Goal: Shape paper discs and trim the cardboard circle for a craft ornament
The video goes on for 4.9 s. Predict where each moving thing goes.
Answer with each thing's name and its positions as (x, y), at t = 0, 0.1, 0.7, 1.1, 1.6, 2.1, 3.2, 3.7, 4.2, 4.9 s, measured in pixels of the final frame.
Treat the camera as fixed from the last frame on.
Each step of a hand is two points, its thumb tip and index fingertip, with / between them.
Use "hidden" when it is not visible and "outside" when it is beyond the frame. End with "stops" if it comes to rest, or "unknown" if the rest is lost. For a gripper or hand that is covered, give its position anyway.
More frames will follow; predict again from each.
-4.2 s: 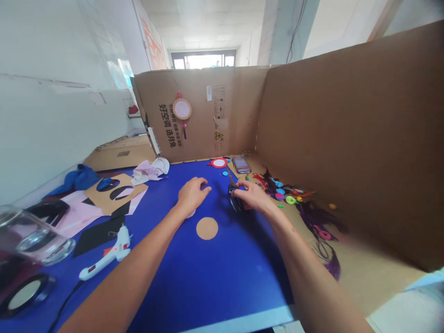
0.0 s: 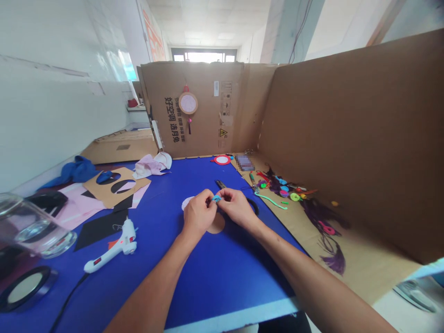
left hand: (212, 202)/(214, 204) (211, 203)/(212, 205) (212, 195)/(208, 194) (212, 195)/(208, 195) (215, 197)/(213, 193) (213, 198)/(209, 193) (213, 194)/(209, 196) (213, 196)/(210, 197) (217, 199)/(215, 199) (214, 197)/(210, 196)
right hand: (218, 202)/(216, 202) (220, 203)/(216, 203) (214, 200)/(215, 200) (215, 200)/(217, 201) (218, 195)/(219, 196) (215, 200)/(214, 191) (214, 198)/(215, 197) stops

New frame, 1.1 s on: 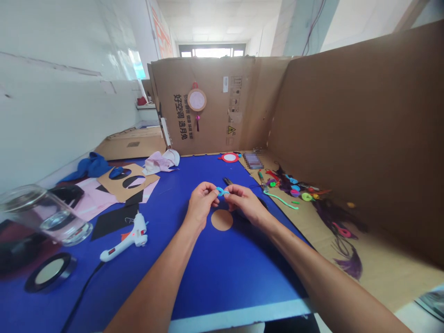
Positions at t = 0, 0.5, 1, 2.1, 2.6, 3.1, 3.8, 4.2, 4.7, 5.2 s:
left hand: (220, 191)/(216, 191) (223, 194)/(222, 189) (222, 194)/(217, 190) (222, 190)/(217, 192) (222, 193)/(218, 193) (226, 196)/(223, 195) (223, 193)/(218, 193) (228, 195)/(225, 191) (225, 193)/(223, 194) (226, 197)/(225, 196)
right hand: (224, 196)/(225, 198) (227, 192)/(227, 193) (223, 197)/(222, 188) (223, 194)/(224, 194) (222, 195)/(224, 195) (224, 195)/(225, 195) (223, 197)/(226, 197) (225, 192)/(226, 194) (225, 196)/(226, 197) (227, 190)/(229, 194)

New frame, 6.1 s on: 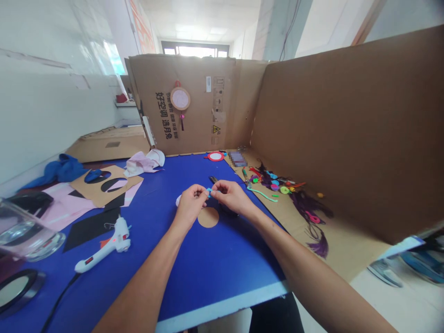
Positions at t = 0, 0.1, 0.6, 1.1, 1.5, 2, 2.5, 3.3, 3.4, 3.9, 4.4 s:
small blue disc: (210, 191) (213, 188) (281, 170) (278, 176) (274, 181) (269, 190) stops
small blue disc: (275, 182) (275, 182) (274, 179) (274, 176) (277, 173) (201, 180) (196, 189) stops
left hand: (209, 192)/(207, 194) (206, 191)/(205, 191) (205, 191)/(206, 192) (204, 192)/(205, 193) (204, 192)/(205, 193) (199, 187)/(201, 186) (200, 190)/(201, 191) (199, 190)/(200, 193) (198, 191)/(199, 193) (202, 191)/(201, 192) (202, 192)/(201, 191)
right hand: (210, 193)/(213, 194) (215, 188)/(218, 190) (281, 168)/(284, 166) (275, 187)/(275, 184) (280, 175)/(280, 175) (203, 181)/(209, 181) (200, 187)/(202, 190) stops

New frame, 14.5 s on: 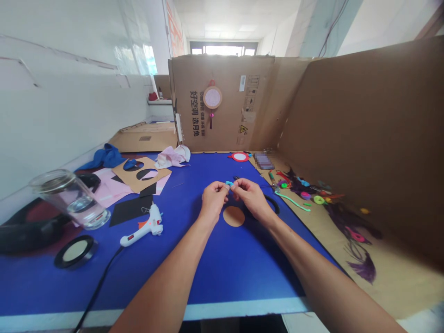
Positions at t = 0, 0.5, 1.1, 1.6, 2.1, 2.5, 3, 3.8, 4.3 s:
small blue disc: (230, 184) (233, 186) (229, 189) (230, 189) (230, 193) (229, 190) (228, 186) (232, 190) hidden
right hand: (230, 186)/(234, 190) (233, 187)/(234, 187) (231, 188)/(232, 191) (232, 190)/(232, 193) (234, 194)/(231, 194) (234, 195)/(230, 196) (232, 187)/(231, 186) (236, 192)/(233, 191) (236, 195)/(232, 195)

